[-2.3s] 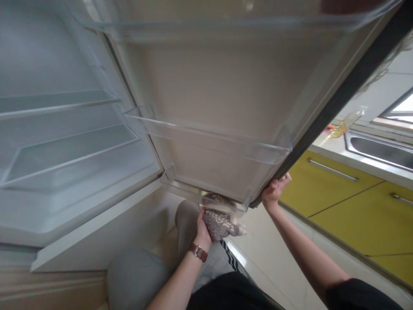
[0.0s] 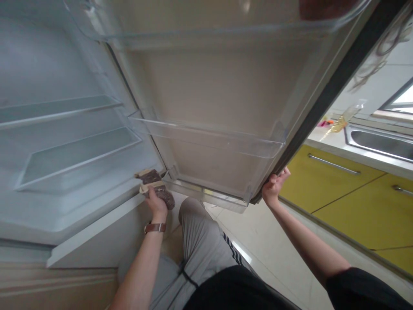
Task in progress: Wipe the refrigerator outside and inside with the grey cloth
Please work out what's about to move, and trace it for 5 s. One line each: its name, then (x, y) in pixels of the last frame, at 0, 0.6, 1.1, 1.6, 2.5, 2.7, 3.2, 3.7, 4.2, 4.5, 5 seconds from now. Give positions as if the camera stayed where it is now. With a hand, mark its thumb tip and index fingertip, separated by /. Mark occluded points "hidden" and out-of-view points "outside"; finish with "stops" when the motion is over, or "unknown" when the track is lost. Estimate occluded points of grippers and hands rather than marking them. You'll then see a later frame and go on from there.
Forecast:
grey patterned cloth: (163, 194) (185, 182) (215, 193) (181, 182) (219, 192) (206, 189) (181, 183) (201, 191) (217, 194) (201, 191) (182, 183)
right hand: (274, 175)/(280, 165) (275, 169)/(278, 160) stops

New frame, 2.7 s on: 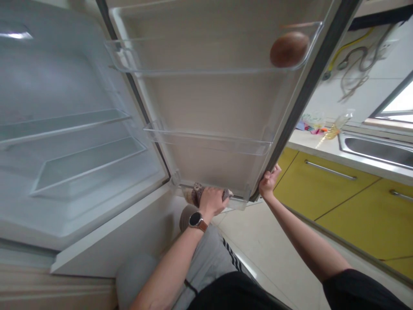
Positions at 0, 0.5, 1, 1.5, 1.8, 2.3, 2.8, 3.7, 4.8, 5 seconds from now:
grey patterned cloth: (205, 195) (182, 188) (201, 196) (216, 199) (201, 197) (183, 189) (169, 191) (173, 248) (177, 248) (178, 249)
left hand: (227, 195)/(223, 197) (198, 186)/(193, 188) (224, 195)/(220, 198) (239, 203)/(233, 202) (224, 197)/(220, 197) (199, 188)/(196, 192) (142, 182)/(153, 178) (143, 228)/(173, 211) (148, 233)/(175, 212) (150, 233)/(174, 215)
right hand: (267, 172)/(272, 163) (268, 172)/(273, 163) (269, 173)/(274, 164) (269, 175)/(274, 165) (269, 174)/(274, 165) (268, 174)/(273, 165) (269, 170)/(271, 162) (199, 245)/(200, 243) (198, 219)/(198, 217) (192, 228)/(196, 228)

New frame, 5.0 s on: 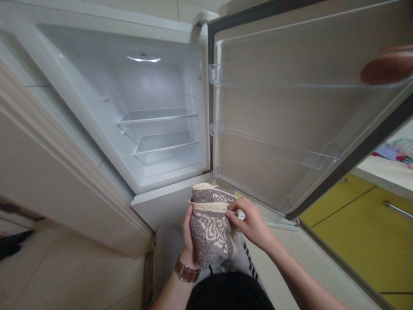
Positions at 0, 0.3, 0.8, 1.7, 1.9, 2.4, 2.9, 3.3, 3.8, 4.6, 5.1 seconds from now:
grey patterned cloth: (213, 224) (218, 227) (217, 231) (223, 211) (200, 179) (240, 122) (251, 136) (229, 126) (243, 137) (264, 141) (227, 129)
refrigerator door with clear shelves: (274, 122) (274, 122) (274, 122) (274, 122) (274, 122) (287, 126) (289, 130) stops
left hand: (197, 203)/(214, 197) (203, 214)/(216, 205) (207, 214)/(217, 211) (214, 206)/(219, 202) (194, 175)/(193, 169) (256, 137)/(263, 125) (292, 148)/(266, 145) (242, 125)/(227, 134) (280, 136)/(257, 142) (300, 153)/(279, 147) (246, 131)/(234, 135)
right hand: (228, 212)/(230, 215) (236, 204)/(237, 209) (225, 212)/(228, 215) (247, 196)/(255, 186) (295, 177)/(309, 166) (318, 156)/(310, 163) (320, 159)/(309, 161) (316, 163)/(307, 163) (310, 162)/(307, 164) stops

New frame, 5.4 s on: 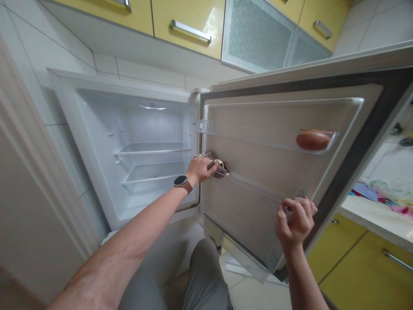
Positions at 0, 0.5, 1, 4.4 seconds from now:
grey patterned cloth: (213, 165) (212, 166) (212, 166) (247, 192)
refrigerator door with clear shelves: (258, 171) (259, 171) (259, 171) (248, 171)
left hand: (218, 164)/(210, 170) (218, 164)/(211, 170) (218, 164)/(212, 170) (264, 217)/(259, 194)
right hand: (279, 206)/(281, 208) (280, 206)/(280, 208) (279, 207)/(279, 208) (309, 224)/(334, 220)

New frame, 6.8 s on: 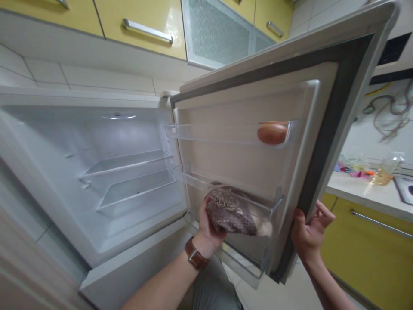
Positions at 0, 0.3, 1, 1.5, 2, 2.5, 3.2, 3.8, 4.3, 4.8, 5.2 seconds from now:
grey patterned cloth: (234, 212) (195, 187) (259, 234) (180, 203) (196, 172) (253, 203) (202, 179) (194, 174) stops
left hand: (214, 196)/(223, 195) (181, 184)/(185, 178) (235, 209)/(251, 208) (166, 196)/(172, 188) (210, 189)/(204, 177) (281, 230)/(279, 217) (214, 192)/(208, 184) (204, 182)/(199, 173) (208, 180)/(204, 172) stops

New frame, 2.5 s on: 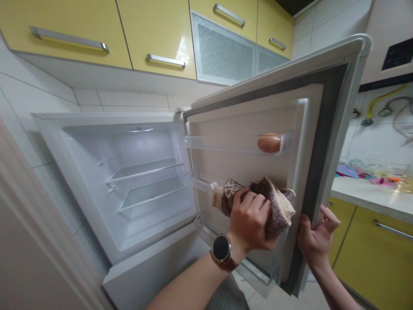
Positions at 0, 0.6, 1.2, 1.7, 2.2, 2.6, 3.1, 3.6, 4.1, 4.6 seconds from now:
grey patterned cloth: (257, 205) (211, 184) (204, 179) (205, 178) (205, 178) (205, 179) (204, 180) (249, 200) (212, 184) (202, 179)
refrigerator door with clear shelves: (241, 176) (239, 175) (236, 172) (239, 169) (235, 168) (236, 170) stops
left hand: (283, 230)/(281, 219) (222, 196)/(216, 189) (213, 186)/(208, 179) (217, 185)/(213, 178) (217, 184)/(213, 177) (216, 185)/(213, 176) (215, 183)/(212, 178) (276, 213)/(272, 200) (226, 192)/(221, 186) (210, 182)/(207, 180)
right hand: (301, 217)/(318, 208) (301, 217)/(319, 208) (303, 209)/(318, 200) (304, 200)/(313, 193) (304, 194)/(317, 188) (318, 196)/(325, 195) (278, 213)/(284, 194) (269, 218)/(282, 198) (272, 215)/(283, 197) (269, 217)/(282, 200)

